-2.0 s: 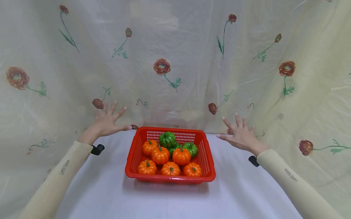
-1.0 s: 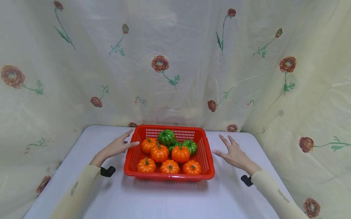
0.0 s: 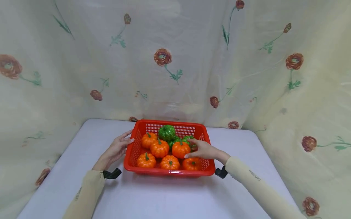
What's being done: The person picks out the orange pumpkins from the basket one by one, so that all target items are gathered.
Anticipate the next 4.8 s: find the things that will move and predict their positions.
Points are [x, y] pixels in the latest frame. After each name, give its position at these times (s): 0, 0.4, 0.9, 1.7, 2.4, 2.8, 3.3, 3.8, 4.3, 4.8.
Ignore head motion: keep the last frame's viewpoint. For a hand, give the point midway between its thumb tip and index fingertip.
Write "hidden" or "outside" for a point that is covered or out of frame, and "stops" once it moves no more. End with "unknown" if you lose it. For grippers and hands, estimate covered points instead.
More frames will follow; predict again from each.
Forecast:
small orange pumpkin: [181, 150] [181, 150] [181, 150] [181, 149] [184, 146] [187, 145] [191, 143] [202, 136] [219, 130] [226, 132]
right hand: [190, 143] [190, 144] [187, 144] [185, 146] [188, 143] [192, 140] [196, 138] [207, 134] [221, 127] [227, 129]

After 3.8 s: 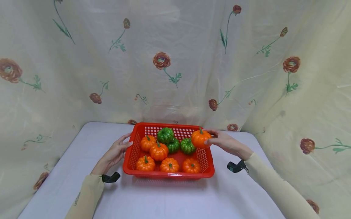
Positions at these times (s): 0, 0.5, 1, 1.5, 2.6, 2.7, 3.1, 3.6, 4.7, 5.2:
small orange pumpkin: [201, 139] [218, 132] [225, 134] [225, 139] [221, 145] stops
right hand: [206, 136] [220, 130] [226, 131] [227, 136] [225, 141] [225, 141] [224, 140] [227, 137] [199, 132] [181, 134]

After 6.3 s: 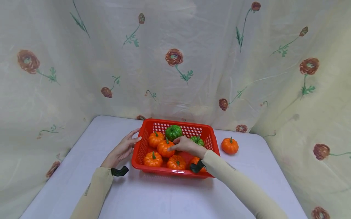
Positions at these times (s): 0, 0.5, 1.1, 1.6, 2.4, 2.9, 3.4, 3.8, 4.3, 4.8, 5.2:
small orange pumpkin: [166, 148] [166, 148] [166, 149] [168, 149] [179, 147] [205, 138] [235, 136] [247, 140] [250, 148] stops
right hand: [175, 143] [175, 146] [175, 146] [177, 147] [185, 142] [211, 135] [238, 133] [247, 136] [253, 144] stops

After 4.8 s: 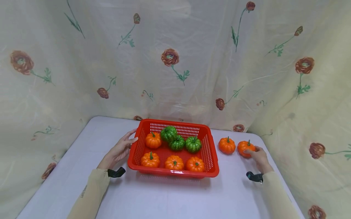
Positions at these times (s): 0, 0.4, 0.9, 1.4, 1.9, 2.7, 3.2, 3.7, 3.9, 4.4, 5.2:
right hand: [250, 146] [251, 144] [251, 137] [233, 131] [213, 137] [200, 155] [199, 159] [198, 161] [197, 160] [196, 160] [195, 157]

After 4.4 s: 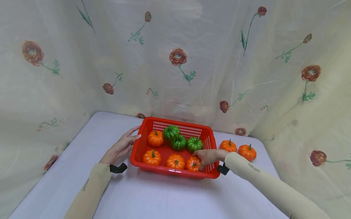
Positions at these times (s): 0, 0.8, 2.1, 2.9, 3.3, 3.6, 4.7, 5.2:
small orange pumpkin: [194, 164] [193, 162] [256, 136] [272, 151] [269, 157] stops
right hand: [198, 160] [196, 157] [257, 135] [274, 150] [270, 155] [270, 156] [267, 139] [217, 137]

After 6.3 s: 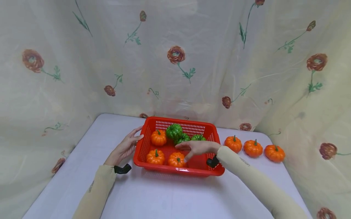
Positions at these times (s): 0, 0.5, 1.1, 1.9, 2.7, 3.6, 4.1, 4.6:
small orange pumpkin: [177, 160] [177, 161] [176, 156] [200, 145] [242, 151] [249, 164] [255, 167] [255, 167]
right hand: [183, 151] [181, 156] [181, 151] [204, 140] [244, 147] [251, 160] [257, 162] [259, 161]

